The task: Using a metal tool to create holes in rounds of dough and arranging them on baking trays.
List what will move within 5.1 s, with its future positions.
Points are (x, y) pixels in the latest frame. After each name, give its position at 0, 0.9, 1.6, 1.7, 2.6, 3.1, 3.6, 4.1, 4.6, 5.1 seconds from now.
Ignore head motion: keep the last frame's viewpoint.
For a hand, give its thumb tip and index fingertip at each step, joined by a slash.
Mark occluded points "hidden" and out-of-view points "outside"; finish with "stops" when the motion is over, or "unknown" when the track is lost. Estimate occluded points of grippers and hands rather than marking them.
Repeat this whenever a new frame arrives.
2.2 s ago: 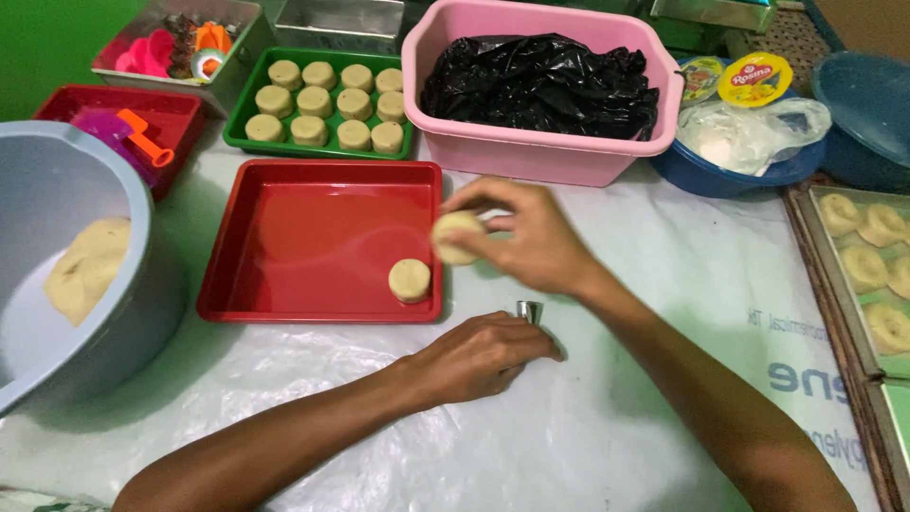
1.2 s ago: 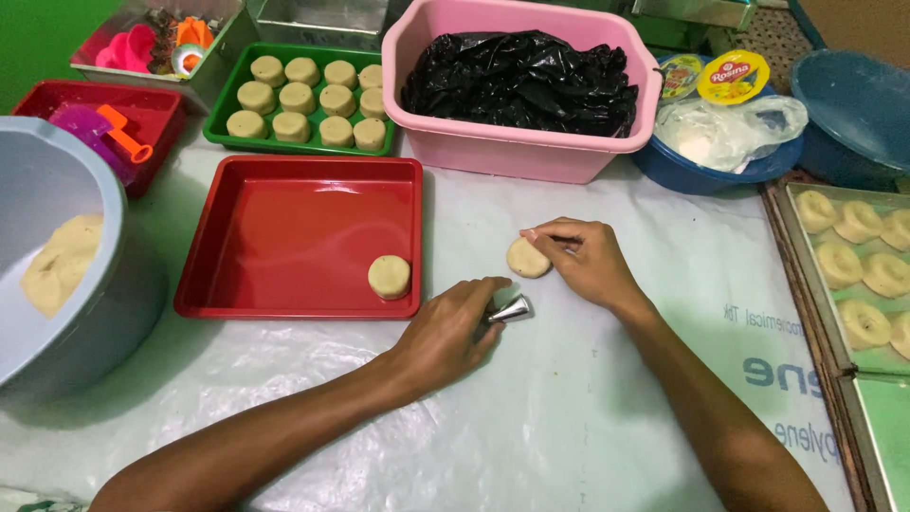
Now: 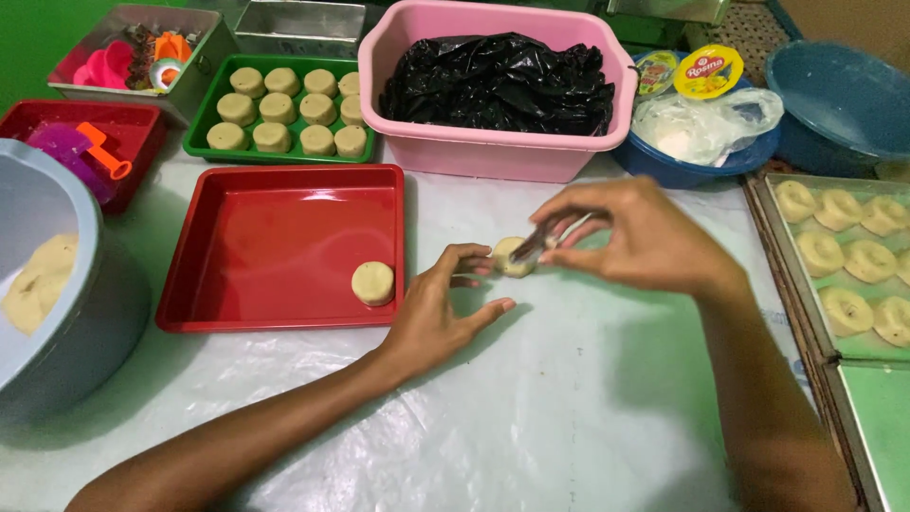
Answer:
left hand: (508, 305)/(486, 251) (521, 281)/(506, 218) (521, 280)/(508, 221) stops
right hand: (555, 262)/(541, 222) (553, 244)/(539, 219) (541, 250)/(530, 232) (538, 252)/(531, 234) (536, 258)/(521, 256) (534, 254)/(537, 245) (530, 267)/(518, 256) (519, 252)/(530, 242) (530, 266)/(523, 253) (525, 267)/(520, 251)

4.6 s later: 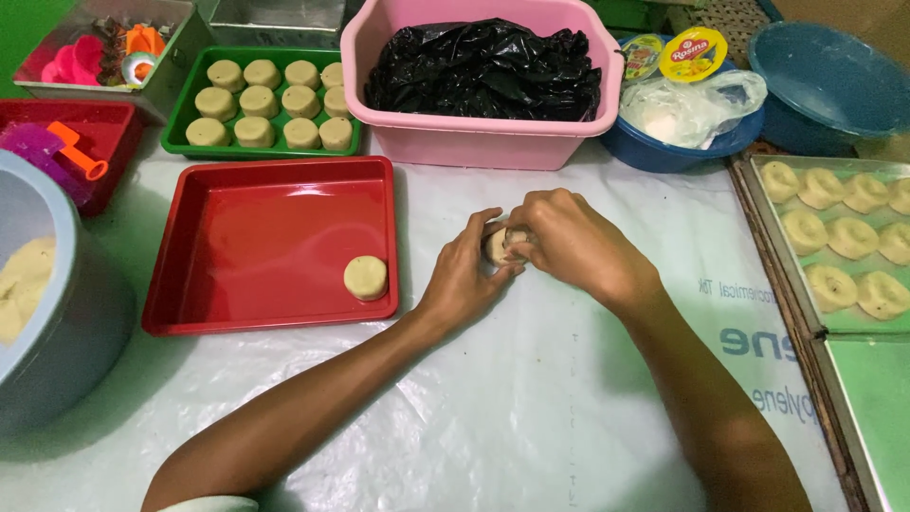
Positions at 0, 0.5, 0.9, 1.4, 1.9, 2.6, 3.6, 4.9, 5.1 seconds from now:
metal piping nozzle: (515, 238) (515, 239) (517, 236) (514, 235) (514, 235) (513, 239) (535, 292) (540, 304) (540, 304)
left hand: (512, 272)/(501, 213) (512, 271)/(502, 212) (515, 271)/(503, 214) (516, 274)/(504, 214) (515, 273)/(504, 215) (517, 275)/(509, 226) (519, 274)/(509, 250) (521, 274)/(490, 238) (519, 275)/(492, 239)
right hand: (521, 254)/(514, 241) (516, 255)/(511, 239) (520, 250)/(517, 237) (512, 255)/(514, 237) (514, 252)/(524, 239) (511, 257)/(507, 235) (542, 303)/(551, 295) (521, 253)/(529, 243) (514, 252)/(527, 243)

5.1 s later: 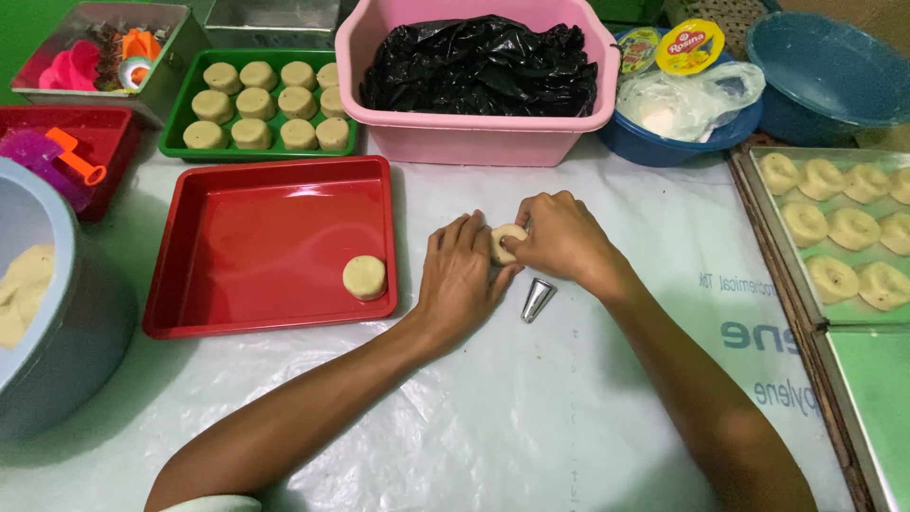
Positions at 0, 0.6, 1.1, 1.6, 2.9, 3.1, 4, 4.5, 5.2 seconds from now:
pale dough round: (508, 243) (510, 244) (509, 242) (512, 242) (507, 221) (507, 220) (504, 216) (510, 223) (512, 215)
left hand: (515, 269)/(488, 234) (516, 266)/(488, 234) (515, 266)/(487, 231) (515, 264)/(503, 223) (502, 229)/(472, 195) (501, 229)/(471, 193) (476, 219)/(466, 193) (480, 222)/(468, 194) (495, 224)/(468, 191)
right hand: (510, 247)/(523, 237) (525, 239)/(525, 243) (521, 237)/(518, 228) (523, 230)/(514, 228) (511, 216)/(503, 199) (514, 220)/(503, 198) (523, 214)/(502, 189) (527, 198)/(506, 190) (524, 206)/(509, 194)

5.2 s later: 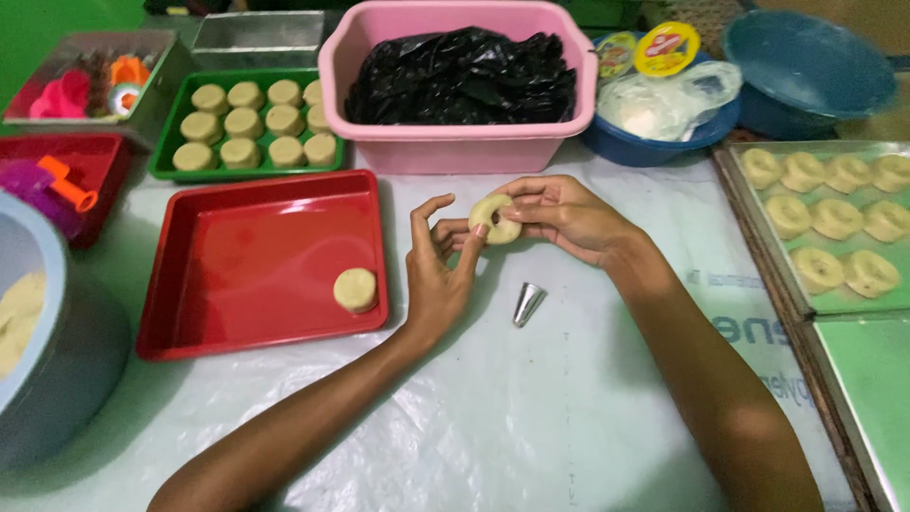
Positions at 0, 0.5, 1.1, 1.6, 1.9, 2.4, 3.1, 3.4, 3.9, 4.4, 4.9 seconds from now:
pale dough round: (496, 219) (737, 152) outside outside outside outside outside hidden hidden hidden hidden
pale dough round: (354, 290) (354, 290) (354, 290) (354, 290) (354, 290) (354, 290) (354, 290) (354, 290) (329, 289) (329, 296) (351, 279)
left hand: (480, 229)/(452, 197) (562, 287)/(549, 261) (711, 416)/(701, 383) (699, 411)/(687, 377) (687, 411)/(682, 371) (615, 384)/(608, 344) (479, 339)/(488, 331) (447, 310)/(439, 301) (434, 312)/(424, 320) (440, 305)/(423, 321) (440, 315)/(425, 311)
right hand: (508, 210)/(493, 198) (746, 147)/(721, 129) outside (882, 271)/outside (879, 271)/(905, 243) outside (635, 283)/(617, 268) (424, 255)/(419, 244) (326, 306)/(320, 285) (324, 312)/(335, 291) (348, 284)/(335, 261)

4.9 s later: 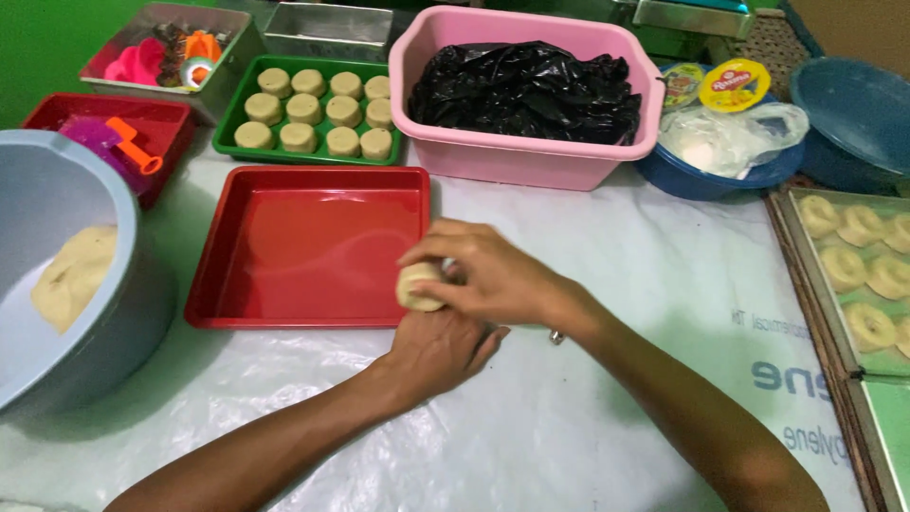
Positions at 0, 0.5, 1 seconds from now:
pale dough round: (419, 287) (540, 264) (541, 276)
left hand: (493, 334)/(474, 327) (513, 317)/(494, 246) (545, 303)/(531, 239)
right hand: (418, 293)/(406, 268) (550, 258)/(544, 231) (582, 302)/(575, 281)

